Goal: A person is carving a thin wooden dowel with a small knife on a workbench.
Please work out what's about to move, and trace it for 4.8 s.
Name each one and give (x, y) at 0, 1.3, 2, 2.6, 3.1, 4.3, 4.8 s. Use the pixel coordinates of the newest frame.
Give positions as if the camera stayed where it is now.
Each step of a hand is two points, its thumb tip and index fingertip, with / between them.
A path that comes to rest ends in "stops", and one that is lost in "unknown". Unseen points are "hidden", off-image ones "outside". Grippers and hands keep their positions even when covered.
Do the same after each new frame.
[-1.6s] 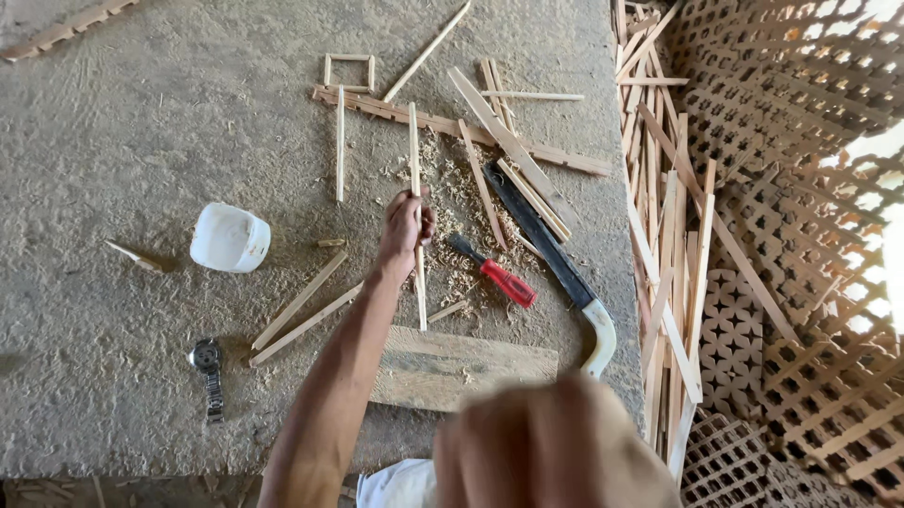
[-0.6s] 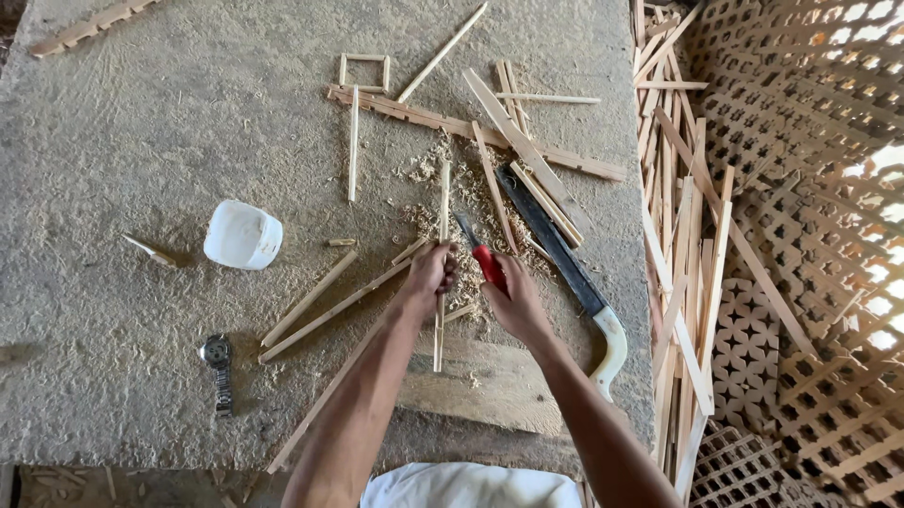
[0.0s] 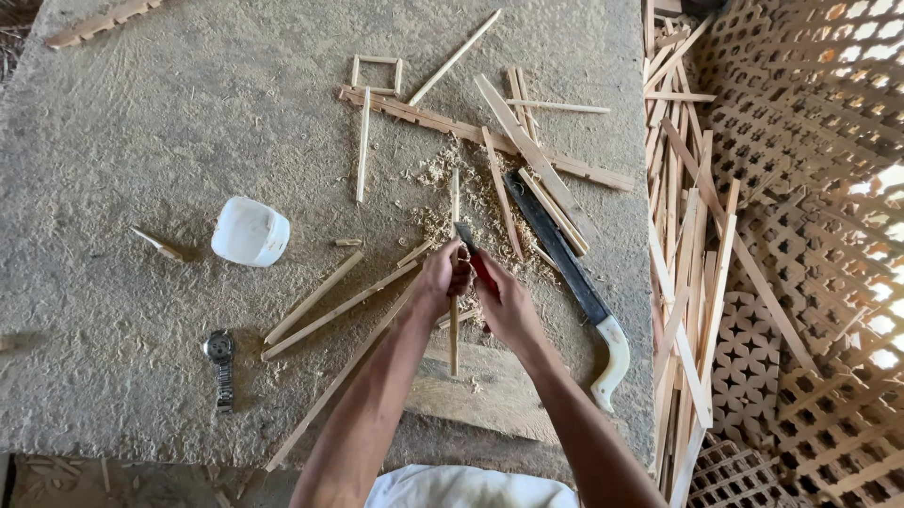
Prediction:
red-handled carving knife: (479, 261) (477, 257) (475, 255) (474, 254) (472, 251) (474, 225) (477, 262)
right hand: (480, 286)/(479, 253) (480, 278)/(475, 245) (479, 277)/(475, 245) (479, 281)/(476, 246) (480, 271)/(479, 239) (472, 245)/(471, 213) (484, 283)/(478, 250)

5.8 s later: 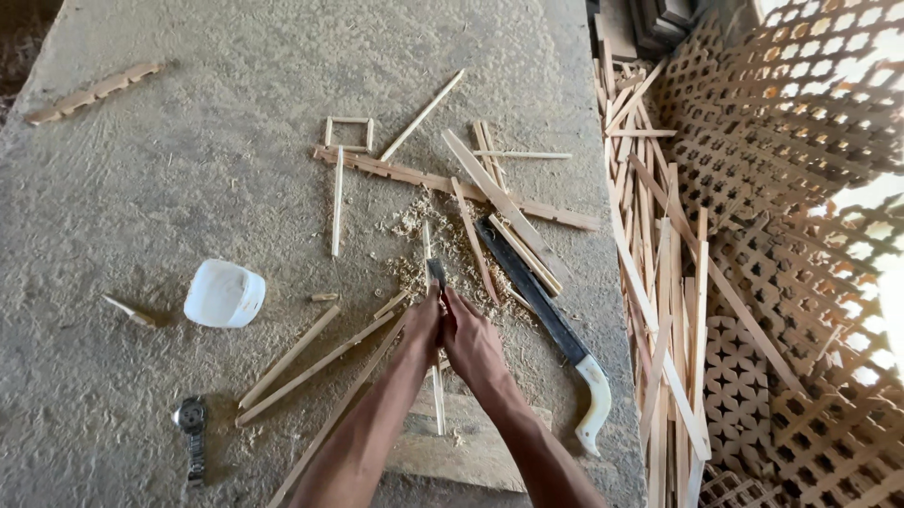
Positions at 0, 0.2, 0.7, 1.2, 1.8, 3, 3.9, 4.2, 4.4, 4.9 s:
left hand: (446, 281)/(456, 315) (454, 282)/(466, 307) (437, 285)/(447, 305) (442, 284)/(448, 312) (439, 280)/(451, 316) (434, 275)/(442, 303) (440, 282)/(451, 312) stops

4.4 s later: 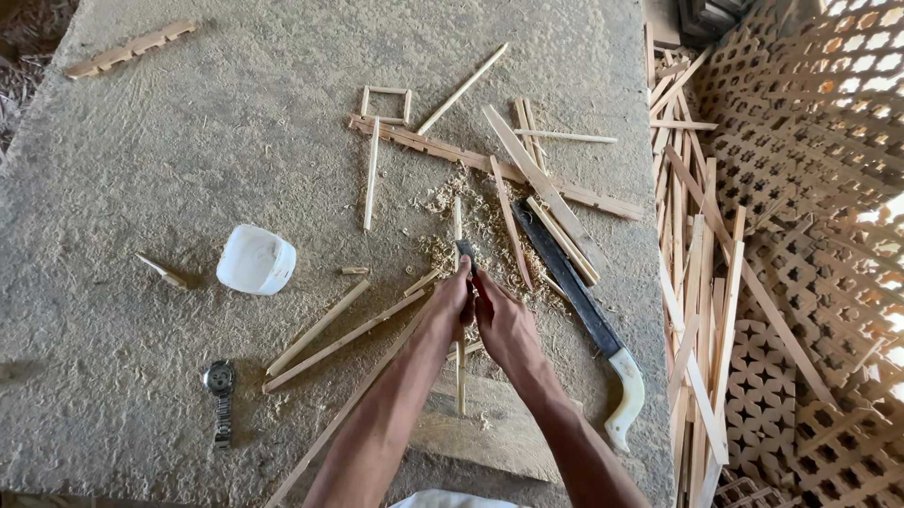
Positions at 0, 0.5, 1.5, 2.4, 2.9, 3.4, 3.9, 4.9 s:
red-handled carving knife: (476, 281) (476, 278) (477, 283) (472, 276) (471, 273) (489, 292) (487, 302) (483, 292)
left hand: (467, 260)/(477, 293) (469, 258)/(480, 294) (458, 258)/(479, 286) (466, 256)/(480, 296) (473, 255)/(485, 291) (451, 273)/(467, 290) (466, 277)/(479, 295) (474, 270)/(480, 303)
right hand: (482, 300)/(480, 273) (480, 298)/(476, 269) (481, 303)/(477, 270) (478, 296)/(474, 268) (470, 294)/(474, 264) (485, 315)/(488, 284) (487, 326)/(489, 292) (483, 310)/(480, 282)

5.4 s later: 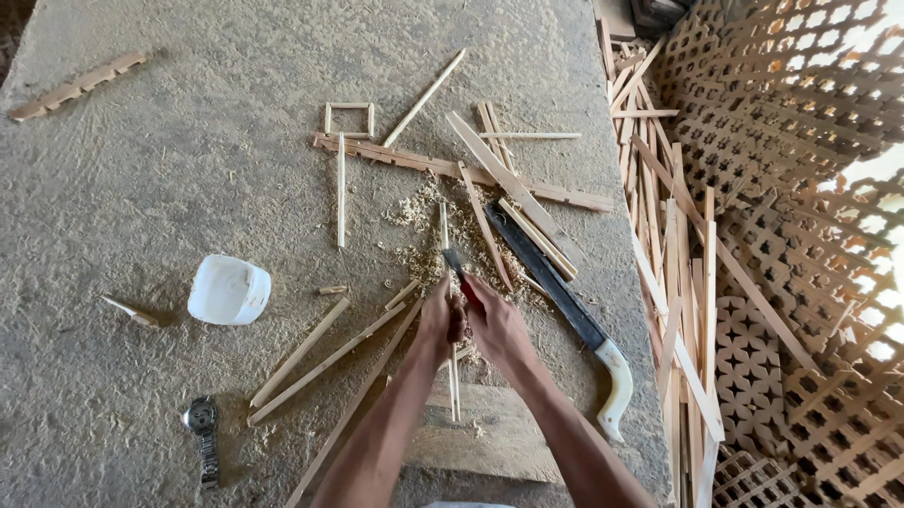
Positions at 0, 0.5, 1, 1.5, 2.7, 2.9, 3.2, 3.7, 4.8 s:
thin pale wooden dowel: (449, 312) (450, 309) (449, 307) (444, 305) (426, 282) (435, 275) (435, 271) (421, 272) (453, 303)
red-handled carving knife: (466, 288) (466, 298) (465, 294) (465, 291) (485, 291) stops
left hand: (447, 267)/(458, 301) (451, 277)/(455, 304) (449, 273)/(461, 304) (450, 271)/(457, 303) (432, 290)/(443, 280) (446, 285)/(449, 282) (432, 280)/(437, 276) (424, 266)/(413, 268) (478, 316)/(466, 297)
right hand: (474, 310)/(466, 272) (475, 324)/(469, 285) (472, 316)/(465, 283) (465, 304)/(459, 279) (490, 336)/(496, 310) (468, 350)/(474, 319) (478, 350)/(475, 330) (470, 352)/(470, 334) (499, 328)/(499, 298)

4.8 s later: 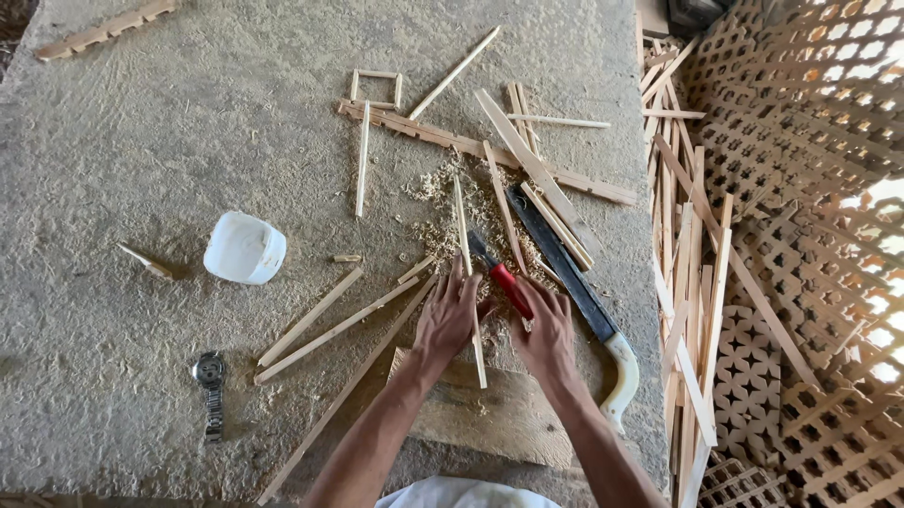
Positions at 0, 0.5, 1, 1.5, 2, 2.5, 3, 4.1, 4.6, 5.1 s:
red-handled carving knife: (500, 274) (500, 271) (492, 274) (489, 273) (490, 273) (486, 260) (488, 271) (484, 259) (480, 238) (482, 257)
left hand: (493, 297)/(482, 278) (495, 294)/(475, 295) (487, 291)/(473, 298) (481, 285)/(473, 265) (477, 287)/(474, 261) (475, 291)/(472, 259) (473, 292)/(472, 259) (481, 290)/(475, 256) (482, 290)/(471, 261) (473, 293)/(466, 258)
right hand: (514, 311)/(517, 281) (511, 297)/(507, 279) (498, 298)/(498, 264) (497, 305)/(492, 265) (497, 294)/(492, 262) (492, 281)/(485, 252) (494, 294)/(484, 265) (489, 279)/(482, 250) (480, 256)/(476, 232) (485, 277)/(476, 250)

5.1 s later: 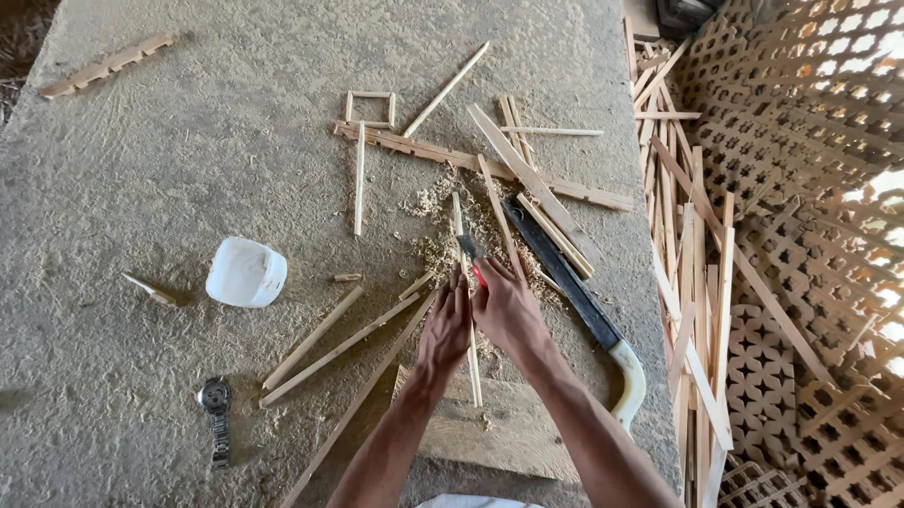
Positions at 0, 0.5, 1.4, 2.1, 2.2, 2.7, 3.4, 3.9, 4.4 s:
red-handled carving knife: (477, 272) (478, 274) (476, 255) (475, 254) (475, 252) (473, 241) stops
right hand: (481, 293)/(471, 266) (483, 292)/(476, 266) (480, 270)/(472, 248) (480, 269)/(473, 247) (479, 262)/(471, 242) (473, 255)/(466, 231) stops

